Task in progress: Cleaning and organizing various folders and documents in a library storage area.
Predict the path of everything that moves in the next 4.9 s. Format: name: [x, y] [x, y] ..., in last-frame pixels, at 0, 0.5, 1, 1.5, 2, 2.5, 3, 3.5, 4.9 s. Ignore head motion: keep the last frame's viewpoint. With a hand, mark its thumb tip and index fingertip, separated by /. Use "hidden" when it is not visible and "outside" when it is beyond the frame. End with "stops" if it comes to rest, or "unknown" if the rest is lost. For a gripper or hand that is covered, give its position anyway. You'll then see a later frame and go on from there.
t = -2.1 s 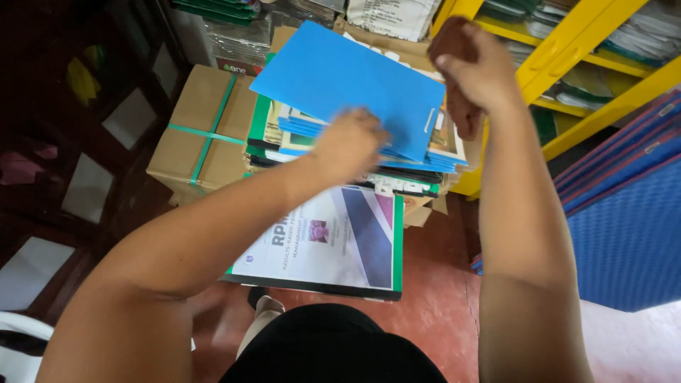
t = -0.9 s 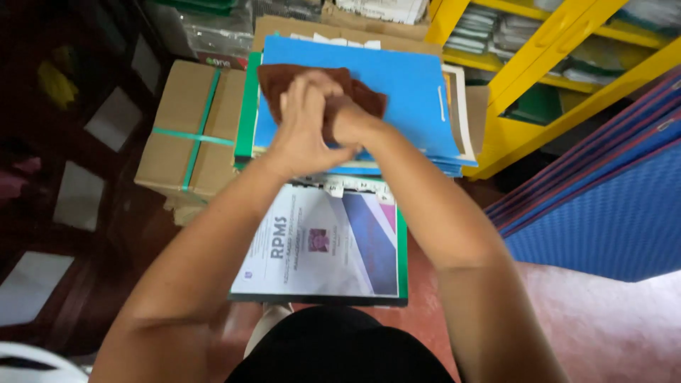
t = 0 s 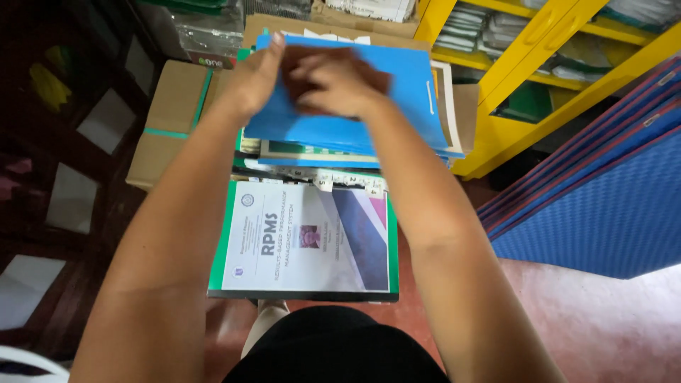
brown cleaning cloth: [330, 77] [411, 117] [356, 202] [358, 231] [358, 231] [358, 231] [358, 231] [358, 231] [299, 87]
blue folder with green portfolio cover: [346, 96] [352, 82] [349, 77] [289, 86] [194, 100] [131, 172] [164, 164] [185, 158] [121, 133]
blue folder with green portfolio cover: hidden hidden hidden [404, 119] [404, 119] [404, 119] [404, 119] [404, 119] [285, 91]
left hand: [278, 34]/[274, 52] [320, 63]/[297, 50] [389, 135]/[394, 112] unknown
right hand: [302, 101]/[292, 82] [390, 132]/[374, 124] [352, 225]/[347, 207] [356, 161]/[352, 145] [235, 183]/[229, 173] [183, 191]/[192, 180] [214, 169]/[223, 163] [98, 205]/[117, 176] [243, 96]/[257, 66]

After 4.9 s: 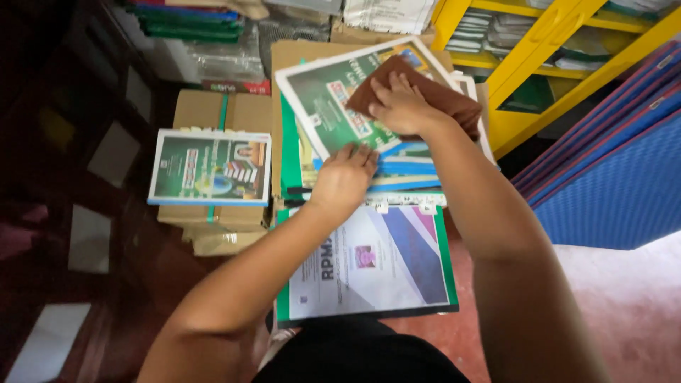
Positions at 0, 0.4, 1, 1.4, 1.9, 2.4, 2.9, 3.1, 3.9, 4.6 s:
brown cleaning cloth: [413, 98] [506, 96] [302, 111] [418, 74] [453, 112] [619, 137] [635, 71] [446, 77] [429, 53] [384, 248]
blue folder with green portfolio cover: [367, 104] [387, 110] [392, 112] [374, 105] [387, 103] [475, 71] [454, 76] [430, 104] [408, 126] [401, 116]
left hand: [369, 169]/[374, 157] [358, 170]/[376, 155] [365, 166]/[372, 160] [360, 161]/[366, 154] [379, 160]/[380, 148] [443, 76]/[440, 79] [402, 79]/[400, 98] [393, 110]/[385, 102] [350, 123]/[354, 108] [360, 113]/[357, 101]
right hand: [372, 111]/[376, 83] [499, 96]/[501, 65] [299, 121]/[295, 93] [408, 64]/[426, 59] [444, 115]/[452, 100] [642, 109]/[634, 90] [665, 27]/[665, 14] [455, 102]/[445, 98] [398, 63]/[399, 56] [385, 276]/[367, 246]

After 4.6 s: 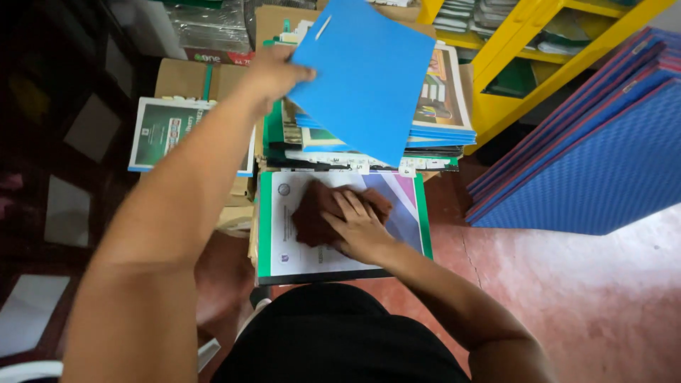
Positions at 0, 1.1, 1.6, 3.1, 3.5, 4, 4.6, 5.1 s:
brown cleaning cloth: [335, 215] [224, 281] [224, 281] [353, 143] [229, 104] [324, 80] [326, 121] [451, 124]
blue folder with green portfolio cover: [360, 81] [102, 167] [154, 159] [147, 155] stops
blue folder with green portfolio cover: [438, 94] [438, 94] [438, 94] [354, 101] [369, 102] [356, 108] [353, 95] [360, 83]
right hand: [339, 245]/[325, 215] [181, 149]/[173, 148] [220, 163]/[200, 149] [385, 169]/[395, 145] [232, 118]/[230, 92] [316, 89]/[318, 84] [310, 125]/[312, 126] [461, 131]/[463, 122]

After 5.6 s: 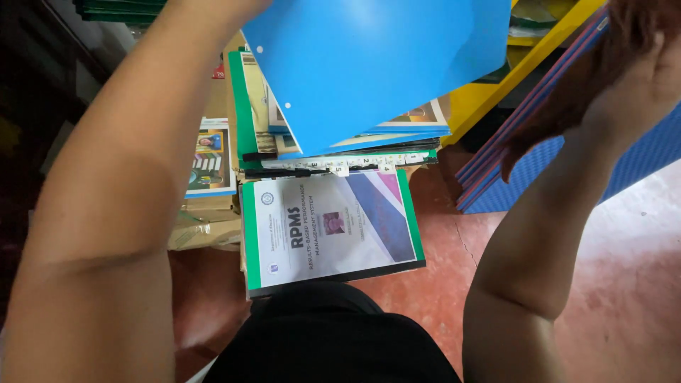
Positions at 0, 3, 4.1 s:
brown cleaning cloth: [596, 80] [226, 281] [226, 281]
blue folder with green portfolio cover: [378, 59] outside [124, 163]
left hand: [295, 22]/[297, 21] outside [155, 221]/[150, 197]
right hand: [650, 36]/[659, 10] [67, 162]/[56, 167] [155, 216]/[159, 191]

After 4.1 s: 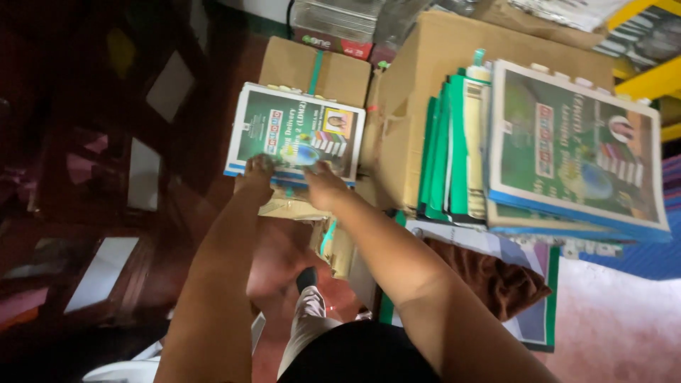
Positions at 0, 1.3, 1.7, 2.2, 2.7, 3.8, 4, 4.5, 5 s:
brown cleaning cloth: [495, 279] [539, 114] [490, 107] [482, 72] [533, 89] [479, 87] [488, 127] [478, 131] [527, 78]
blue folder with green portfolio cover: [296, 134] [369, 123] stops
left hand: [272, 188]/[272, 162] [478, 157]/[481, 131] [501, 157]/[489, 145] [507, 148]/[502, 136] [512, 141]/[512, 119] [519, 93]/[494, 60] [542, 131]/[524, 96] [535, 138]/[508, 94] [577, 79]/[557, 41]
right hand: [303, 195]/[305, 166] [585, 123]/[587, 107] [480, 88]/[490, 53] [463, 59]/[477, 41] [531, 67]/[543, 62] [508, 95]/[522, 74] [518, 93]/[515, 77] [557, 102]/[547, 84] [601, 80]/[597, 60]

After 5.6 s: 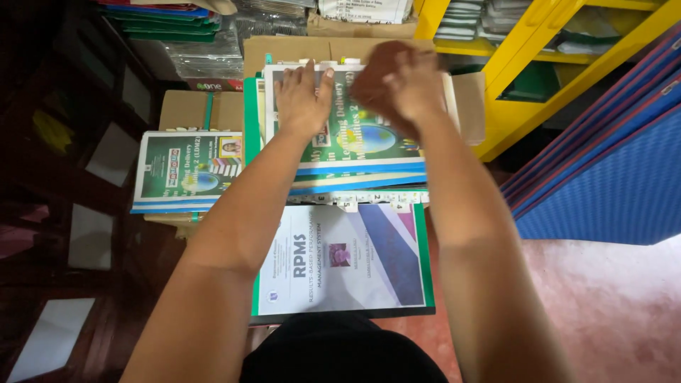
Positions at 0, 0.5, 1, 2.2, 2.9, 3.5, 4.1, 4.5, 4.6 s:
brown cleaning cloth: [394, 83] [406, 121] [476, 129] [337, 127] [328, 51] [316, 141] [319, 162] [446, 143] [438, 138]
blue folder with green portfolio cover and tabs: [353, 117] [355, 119] [353, 129] [362, 104] [348, 113] [351, 123] [370, 119] [370, 115] [371, 112]
left hand: [329, 71]/[313, 60] [340, 72]/[324, 64] [344, 195]/[354, 145] [303, 122]/[314, 107] [305, 126]/[300, 102] [272, 74]/[299, 110] [303, 115]/[312, 115] [336, 119]/[326, 100] [335, 114]/[324, 89]
right hand: [384, 76]/[397, 55] [381, 125]/[392, 100] [478, 117]/[495, 100] [324, 140]/[325, 107] [320, 50]/[309, 45] [304, 152]/[308, 119] [298, 175]/[310, 142] [436, 140]/[433, 142] [421, 129]/[421, 135]

